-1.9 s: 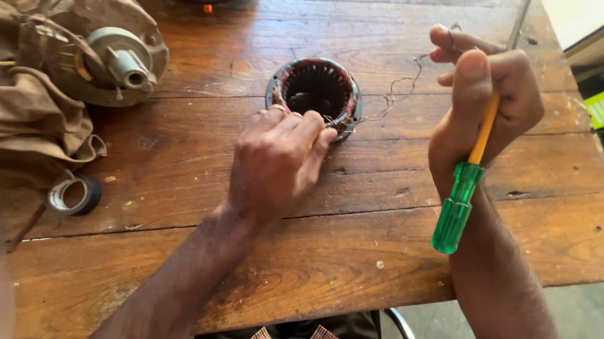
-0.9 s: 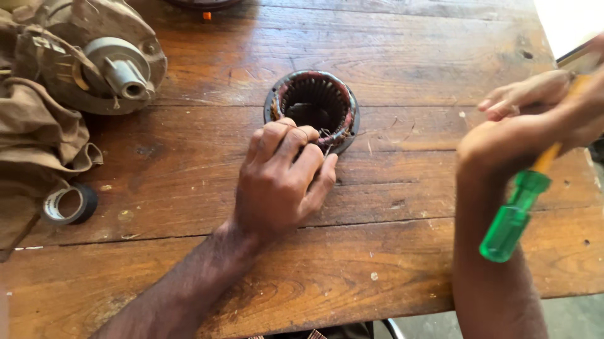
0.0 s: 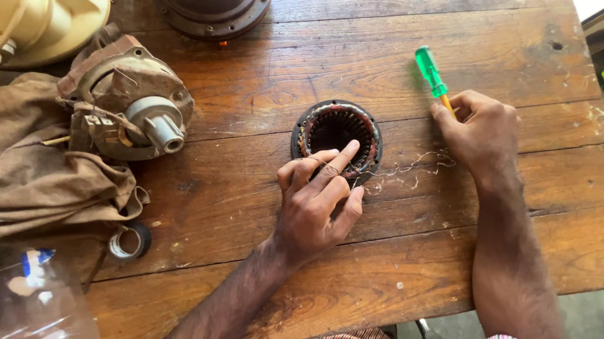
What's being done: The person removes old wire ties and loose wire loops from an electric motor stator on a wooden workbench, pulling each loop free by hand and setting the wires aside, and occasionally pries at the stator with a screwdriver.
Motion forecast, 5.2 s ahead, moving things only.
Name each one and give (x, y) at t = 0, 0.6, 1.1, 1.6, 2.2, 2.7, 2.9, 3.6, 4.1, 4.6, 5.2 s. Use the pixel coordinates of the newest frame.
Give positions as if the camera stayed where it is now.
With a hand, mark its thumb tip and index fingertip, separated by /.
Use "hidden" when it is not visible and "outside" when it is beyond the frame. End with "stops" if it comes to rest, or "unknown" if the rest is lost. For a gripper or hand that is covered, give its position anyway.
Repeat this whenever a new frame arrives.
left hand: (360, 192)/(341, 202) (351, 186)/(343, 180) (348, 189)/(340, 185) (343, 187)/(332, 186) (342, 171)/(339, 176) (347, 170)/(339, 178) (341, 172)/(334, 171) (339, 175)/(337, 166) (336, 166)/(340, 159) (321, 167)/(322, 164) (339, 186)/(341, 177)
right hand: (436, 106)/(447, 103) (348, 170)/(363, 163) (346, 152)/(355, 151) (349, 150)/(350, 146) (357, 152)/(359, 140) (356, 181)/(378, 169) (354, 180)/(377, 168) (346, 176)/(362, 163) (353, 172)/(371, 171) (358, 179)/(384, 176) (350, 191)/(372, 182)

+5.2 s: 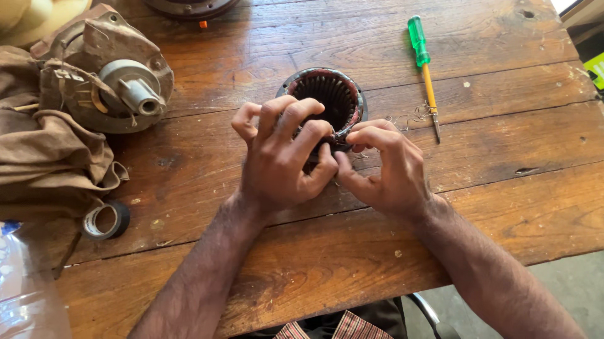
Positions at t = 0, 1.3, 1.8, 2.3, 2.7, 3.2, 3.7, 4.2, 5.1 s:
round motor stator: (321, 106) (321, 111) (322, 104) (322, 107) (329, 109) (340, 116) (328, 111) (326, 99) (307, 98)
curled wire loop: hidden hidden hidden hidden hidden hidden (355, 135) (339, 114) (324, 76)
left hand: (327, 146)/(327, 134) (302, 108)/(282, 81) (303, 112)/(287, 70) (317, 123)/(292, 93) (336, 133)/(312, 97) (354, 144)/(334, 101) (334, 129)/(312, 93) (308, 98)/(293, 65) (303, 107)/(297, 88)
right hand: (339, 152)/(359, 131) (368, 107)/(357, 103) (376, 110)/(364, 92) (388, 113)/(388, 104) (339, 157)/(347, 142) (352, 151)/(361, 140) (362, 134)/(367, 130) (347, 115)/(351, 111) (336, 76)/(341, 75)

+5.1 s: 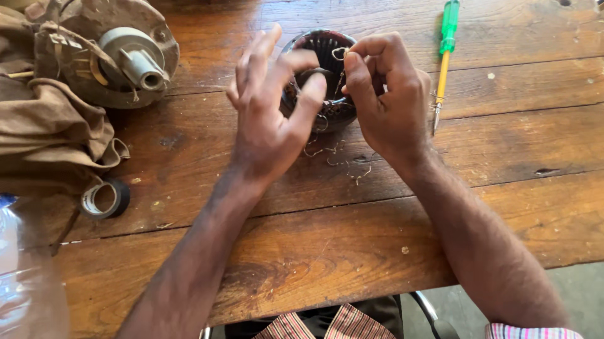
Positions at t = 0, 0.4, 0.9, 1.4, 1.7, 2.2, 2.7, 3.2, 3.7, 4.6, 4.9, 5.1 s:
curled wire loop: (340, 57) (335, 74) (325, 93) (318, 86) (317, 84) (313, 88) (299, 78) (303, 80) (302, 77) (323, 92) (320, 90) (303, 84)
left hand: (315, 90)/(310, 68) (323, 111)/(319, 105) (308, 96)/(305, 88) (326, 104)/(313, 92) (329, 104)/(326, 100) (324, 99)/(320, 103) (310, 85)/(303, 91) (313, 87)/(310, 93) (315, 83)/(310, 90) (331, 99)/(326, 84) (329, 95)/(330, 86) (315, 80)/(307, 78)
right hand: (353, 57)/(358, 57) (348, 66)/(352, 66) (345, 75)/(350, 72) (342, 95)/(340, 89) (340, 97)/(340, 90) (334, 100)/(339, 94) (317, 126)/(329, 113) (320, 127)/(326, 109) (322, 123)/(331, 107) (326, 91)/(331, 81) (323, 91)/(331, 88) (328, 89)/(331, 87)

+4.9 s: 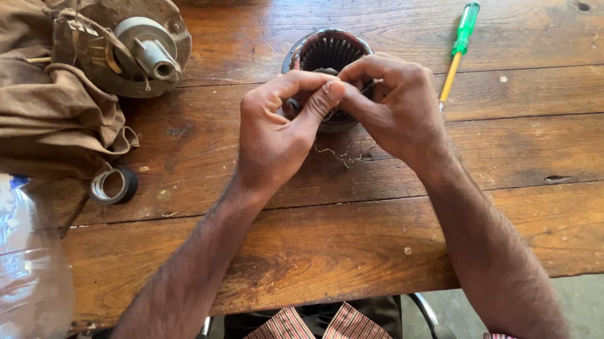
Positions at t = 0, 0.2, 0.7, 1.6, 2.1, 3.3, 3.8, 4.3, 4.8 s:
round motor stator: (327, 75) (327, 75) (327, 75) (327, 75) (332, 79) (342, 80) stops
curled wire loop: (330, 86) (313, 79) (306, 84) hidden hidden hidden hidden hidden hidden
left hand: (340, 90)/(340, 81) (325, 75)/(318, 72) (321, 79)/(314, 91) (334, 121)/(337, 89) (320, 118)/(314, 110) (299, 91)/(297, 83) (309, 97)/(307, 88) (313, 89)/(308, 79) (302, 91)/(313, 73)
right hand: (333, 87)/(341, 84) (339, 85)/(342, 83) (338, 80)/(341, 76) (364, 89)/(377, 63) (371, 77)/(373, 76) (343, 74)/(348, 54) (343, 74)/(345, 53) stops

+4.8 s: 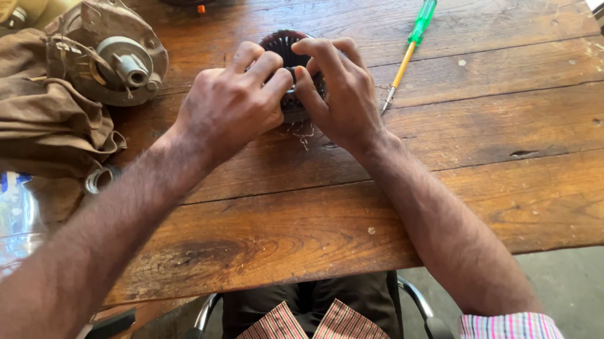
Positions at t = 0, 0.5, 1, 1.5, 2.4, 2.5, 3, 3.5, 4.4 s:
round motor stator: (288, 73) (288, 71) (286, 71) (288, 70) (293, 60) (294, 59) stops
left hand: (269, 90)/(276, 72) (282, 111)/(276, 92) (254, 103)/(247, 81) (265, 105)/(269, 68) (304, 121)/(291, 69) (309, 120)/(292, 70) (304, 116)/(292, 71) stops
right hand: (299, 69)/(299, 46) (317, 80)/(313, 54) (294, 112)/(304, 109) (298, 103)/(296, 85) (338, 83)/(348, 65) (338, 86)/(347, 67) (348, 90)/(351, 68) (351, 79)/(353, 66) (344, 85)/(347, 68)

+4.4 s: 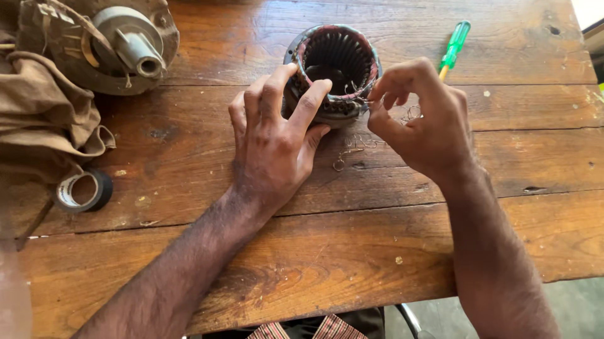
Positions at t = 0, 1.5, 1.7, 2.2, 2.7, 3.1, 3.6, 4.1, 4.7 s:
left hand: (326, 130)/(326, 83) (325, 76)/(321, 75) (329, 73)/(323, 73) (334, 74)/(328, 74) (341, 73)/(334, 73) (339, 73)/(334, 73) (341, 73)/(333, 73) (347, 80)/(342, 71) (338, 82)/(334, 81)
right hand: (373, 103)/(384, 88) (359, 99)/(363, 85) (361, 98)/(367, 83) (348, 105)/(352, 91) (361, 108)/(370, 85) (364, 100)/(368, 92) (363, 100)/(371, 97) (369, 112)/(374, 94) (369, 110)/(370, 98)

